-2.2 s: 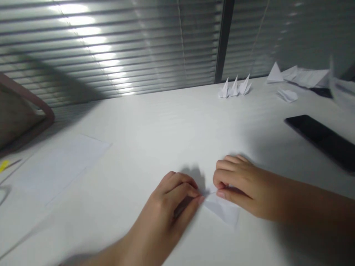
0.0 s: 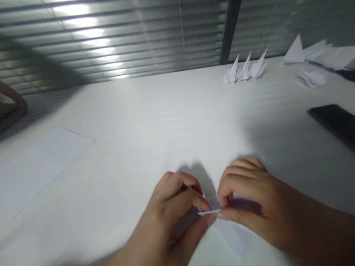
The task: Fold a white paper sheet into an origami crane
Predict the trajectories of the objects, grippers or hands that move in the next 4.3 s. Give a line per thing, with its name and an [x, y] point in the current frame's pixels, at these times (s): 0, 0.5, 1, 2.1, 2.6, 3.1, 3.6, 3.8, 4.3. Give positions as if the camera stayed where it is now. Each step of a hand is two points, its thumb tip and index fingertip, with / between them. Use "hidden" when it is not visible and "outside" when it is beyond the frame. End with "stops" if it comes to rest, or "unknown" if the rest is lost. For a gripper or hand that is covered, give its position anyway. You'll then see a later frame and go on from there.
white folded origami paper: [227, 224] [223, 216] [235, 222] [240, 230] [238, 229] [242, 234] [237, 233] [232, 238] [223, 226]
left hand: [207, 213]/[213, 217] [207, 197]/[211, 211] [210, 195]/[208, 207] [210, 200]/[207, 206] [210, 198]/[206, 210] [214, 200]/[203, 215] [201, 189]/[200, 197] [199, 187]/[201, 192] [211, 211]/[215, 202]
right hand: [222, 206]/[228, 213] [210, 200]/[215, 206] [214, 199]/[218, 206] [210, 207]/[213, 209] [210, 206]/[213, 209] [210, 208]/[215, 214] [219, 217]/[214, 205] [226, 230]/[211, 233] [242, 243]/[211, 244]

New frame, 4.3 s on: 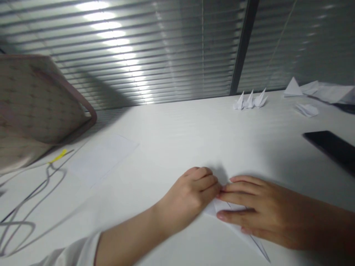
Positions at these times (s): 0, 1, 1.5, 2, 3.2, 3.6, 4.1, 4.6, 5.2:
white folded origami paper: [227, 209] [223, 202] [232, 209] [230, 209] [236, 208] [238, 212] [232, 199] [242, 217] [226, 204]
left hand: [219, 195]/[223, 193] [212, 250]/[241, 210] [205, 252]/[249, 225] [206, 250]/[246, 224] [217, 237]/[236, 222] [214, 245]/[237, 223] [220, 222]/[230, 208] [230, 225]/[226, 193] [200, 207]/[232, 191]
right hand: [243, 227]/[218, 222] outside/[247, 259] [287, 253]/[260, 246] outside [233, 203]/[226, 187] [235, 198]/[226, 191] [234, 202]/[220, 166] [230, 204]/[231, 199] [240, 224]/[222, 194]

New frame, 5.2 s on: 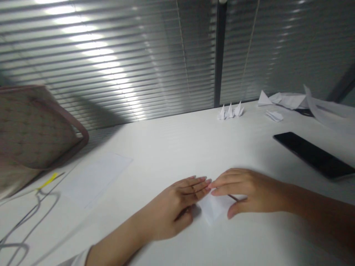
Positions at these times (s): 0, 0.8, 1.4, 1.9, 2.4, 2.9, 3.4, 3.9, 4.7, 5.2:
white folded origami paper: [216, 204] [216, 206] [225, 215] [214, 194] [213, 180] [214, 186] [218, 204] [225, 210] [210, 181] [213, 190]
left hand: [194, 211]/[219, 192] [217, 216]/[224, 192] [221, 211]/[224, 187] [210, 193]/[209, 179] [207, 190]/[204, 172] [203, 185]/[197, 166] [210, 191]/[206, 187] [213, 198]/[212, 202] [205, 187]/[207, 181] [205, 189]/[207, 192]
right hand: [230, 221]/[213, 196] [216, 196]/[212, 197] [218, 203]/[214, 202] [224, 191]/[220, 193] [217, 189]/[228, 203] [217, 180]/[221, 192] [213, 189]/[217, 194] [216, 188]/[215, 181] [215, 189]/[213, 194] [215, 190]/[214, 197]

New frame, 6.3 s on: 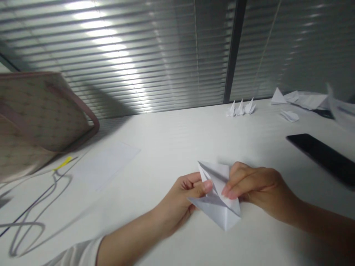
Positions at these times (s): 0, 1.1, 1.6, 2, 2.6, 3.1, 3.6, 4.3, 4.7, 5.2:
white folded origami paper: [217, 197] [221, 208] [224, 205] [223, 208] [222, 208] [218, 208] [218, 214] [212, 202] [217, 191] [213, 182]
left hand: [217, 184]/[221, 188] [203, 175]/[206, 194] [201, 176]/[203, 189] [201, 176]/[205, 194] [202, 177]/[206, 194] [203, 183]/[206, 195] [210, 181]/[206, 194] [214, 186]/[212, 204] [189, 180]/[225, 177] [221, 194]/[225, 189]
right hand: [230, 202]/[227, 202] [235, 207]/[231, 212] [236, 199]/[233, 199] [237, 206]/[233, 208] [237, 202]/[229, 202] [236, 207]/[229, 212] [236, 215]/[226, 220] [220, 195]/[219, 197] [226, 181]/[223, 177] [227, 186]/[225, 188]

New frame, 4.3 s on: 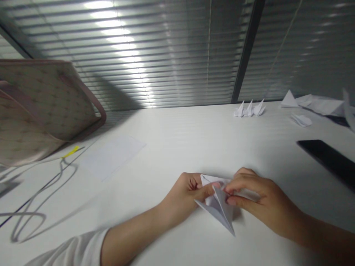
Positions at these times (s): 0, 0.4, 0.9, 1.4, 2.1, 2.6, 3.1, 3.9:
white folded origami paper: [219, 201] [226, 191] [221, 181] [221, 183] [220, 182] [228, 192] [228, 182] [233, 198]
left hand: [222, 185]/[218, 203] [201, 177]/[235, 177] [229, 194]/[233, 189] [231, 199]/[229, 194] [231, 196]/[231, 194] [223, 204]/[232, 177] [218, 194]/[230, 170] [217, 199]/[236, 182]
right hand: [227, 195]/[226, 196] [234, 181]/[231, 177] [234, 186]/[233, 188] [228, 188]/[236, 187] [228, 193]/[226, 193] [238, 197]/[239, 198] [241, 188]/[240, 192] [245, 196]/[239, 199]

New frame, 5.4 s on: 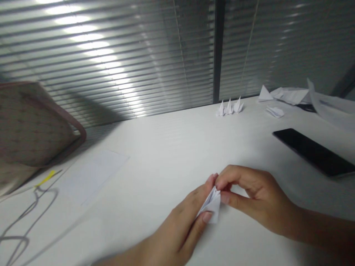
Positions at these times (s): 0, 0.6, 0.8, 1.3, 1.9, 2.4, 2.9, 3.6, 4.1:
white folded origami paper: [212, 204] [212, 209] [213, 214] [207, 213] [205, 215] [207, 217] [208, 219] stops
left hand: [207, 218]/[214, 182] [209, 224]/[220, 183] [212, 224]/[227, 192] [215, 223]/[221, 231] [211, 219]/[214, 236] [212, 222]/[216, 241] [214, 225]/[221, 230] [216, 227]/[225, 230] [216, 229]/[224, 227]
right hand: [217, 196]/[218, 194] [221, 190]/[221, 194] [218, 194]/[218, 193] [222, 202]/[221, 202] [220, 201]/[221, 208] [221, 205]/[222, 209] [223, 207]/[225, 212] [225, 211]/[220, 214] [224, 211]/[223, 216]

